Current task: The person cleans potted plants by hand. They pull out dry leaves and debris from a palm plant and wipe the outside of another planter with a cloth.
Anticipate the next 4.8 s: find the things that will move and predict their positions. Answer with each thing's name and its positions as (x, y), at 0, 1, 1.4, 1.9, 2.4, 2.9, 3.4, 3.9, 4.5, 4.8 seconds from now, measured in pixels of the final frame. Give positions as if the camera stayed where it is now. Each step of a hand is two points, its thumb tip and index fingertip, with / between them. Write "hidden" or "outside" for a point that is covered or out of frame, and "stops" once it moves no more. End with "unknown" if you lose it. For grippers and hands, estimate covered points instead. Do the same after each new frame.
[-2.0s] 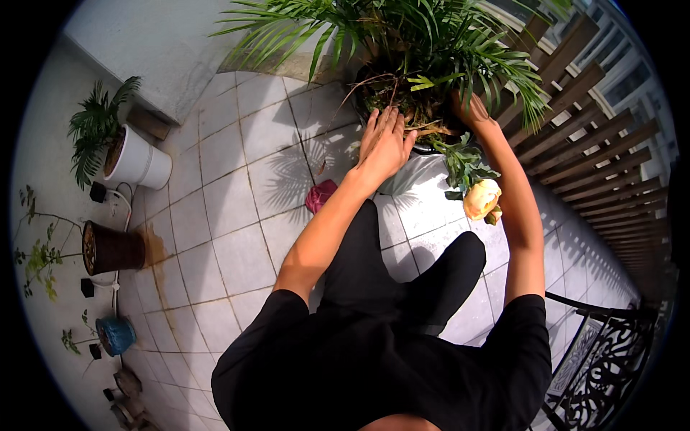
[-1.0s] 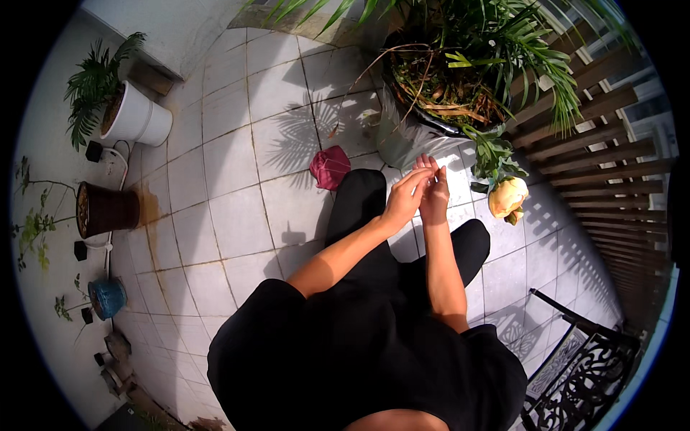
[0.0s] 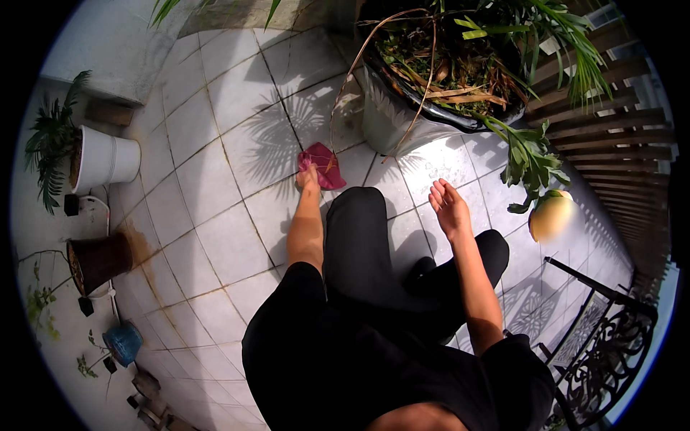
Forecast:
pink cloth: (322, 166) (499, 406) hidden hidden hidden hidden hidden outside hidden hidden
left hand: (316, 164)/(308, 166) (530, 422)/(526, 364) unknown
right hand: (449, 187)/(440, 182) (534, 410)/(530, 377) unknown

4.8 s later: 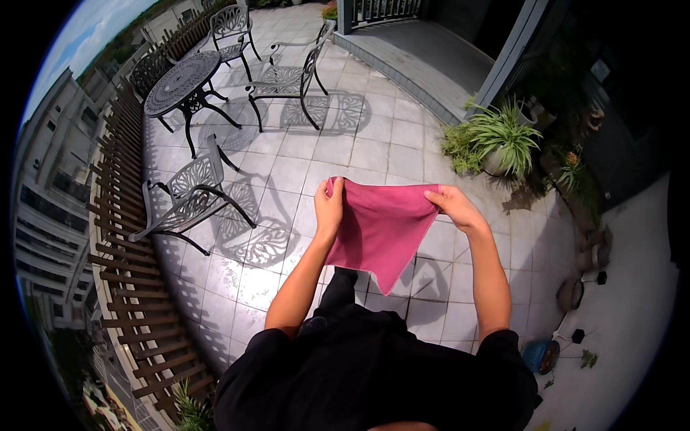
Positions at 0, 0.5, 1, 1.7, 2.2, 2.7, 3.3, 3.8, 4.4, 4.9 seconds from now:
pink cloth: (381, 228) (379, 98) (383, 51) (372, 10) outside outside outside outside outside outside
left hand: (341, 179)/(344, 188) (344, 85)/(341, 86) (353, 37)/(349, 41) outside/(367, 5) outside outside outside/(292, 1) outside outside outside
right hand: (427, 195)/(418, 197) (422, 88)/(422, 83) (421, 37)/(419, 36) outside/(379, 0) outside outside outside outside outside outside

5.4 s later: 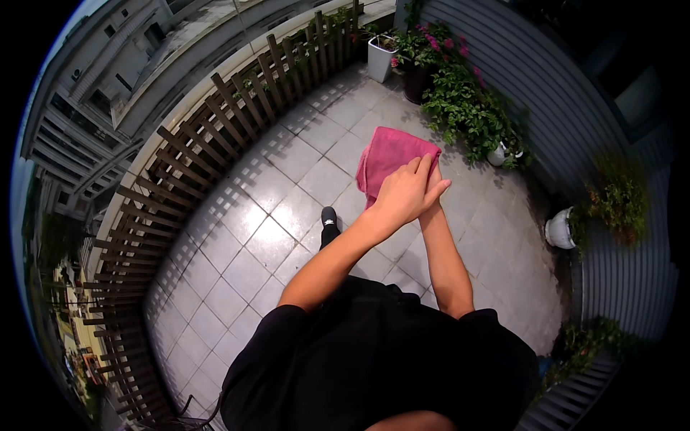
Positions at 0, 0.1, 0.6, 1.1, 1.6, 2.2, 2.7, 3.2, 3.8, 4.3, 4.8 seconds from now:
pink cloth: (392, 158) (388, 138) (373, 63) (372, 37) (381, 64) (392, 69) (382, 71) (372, 73) (375, 71) (373, 67) (369, 58)
left hand: (438, 177)/(424, 160) (412, 138)/(404, 127) (384, 57)/(380, 45) (374, 28)/(372, 24) (365, 54)/(362, 56) (375, 48)/(371, 49) (374, 46)/(371, 50) (373, 46)/(370, 49) (373, 45)/(372, 49) (369, 63)/(371, 69) (367, 57)/(371, 59)
right hand: (433, 162)/(413, 153) (421, 137)/(401, 127) (395, 64)/(382, 57) (383, 41)/(375, 37) (391, 63)/(388, 59) (399, 64)/(400, 65) (401, 72)/(400, 73) (385, 77)/(384, 75) (389, 70)/(385, 67) (385, 64)/(380, 63) (401, 63)/(403, 66)

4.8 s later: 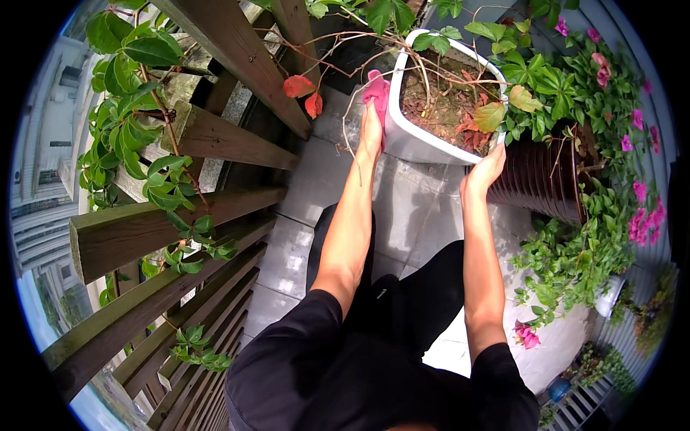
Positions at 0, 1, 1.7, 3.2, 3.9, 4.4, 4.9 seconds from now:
pink cloth: (376, 95) (377, 129) (410, 152) (403, 160) (385, 136) (401, 138) (397, 94)
left hand: (369, 96)/(380, 92) (371, 121)/(382, 119) (396, 133)/(409, 123) (396, 70)/(382, 64) (395, 70)/(386, 65) (407, 157)/(388, 150) (394, 97)/(385, 92)
right hand: (501, 147)/(497, 140) (502, 148)/(500, 141) (467, 167)/(455, 163) (440, 162)/(433, 147) (420, 140)/(411, 117) (442, 141)/(427, 124) (501, 135)/(506, 129)

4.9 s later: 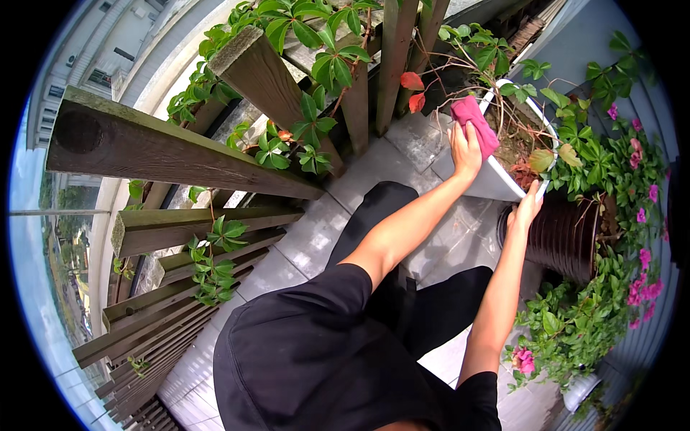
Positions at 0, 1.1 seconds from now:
pink cloth: (474, 125) (458, 188)
left hand: (473, 126)/(465, 122) (457, 188)/(464, 179)
right hand: (542, 188)/(546, 187) (492, 203)/(496, 187)

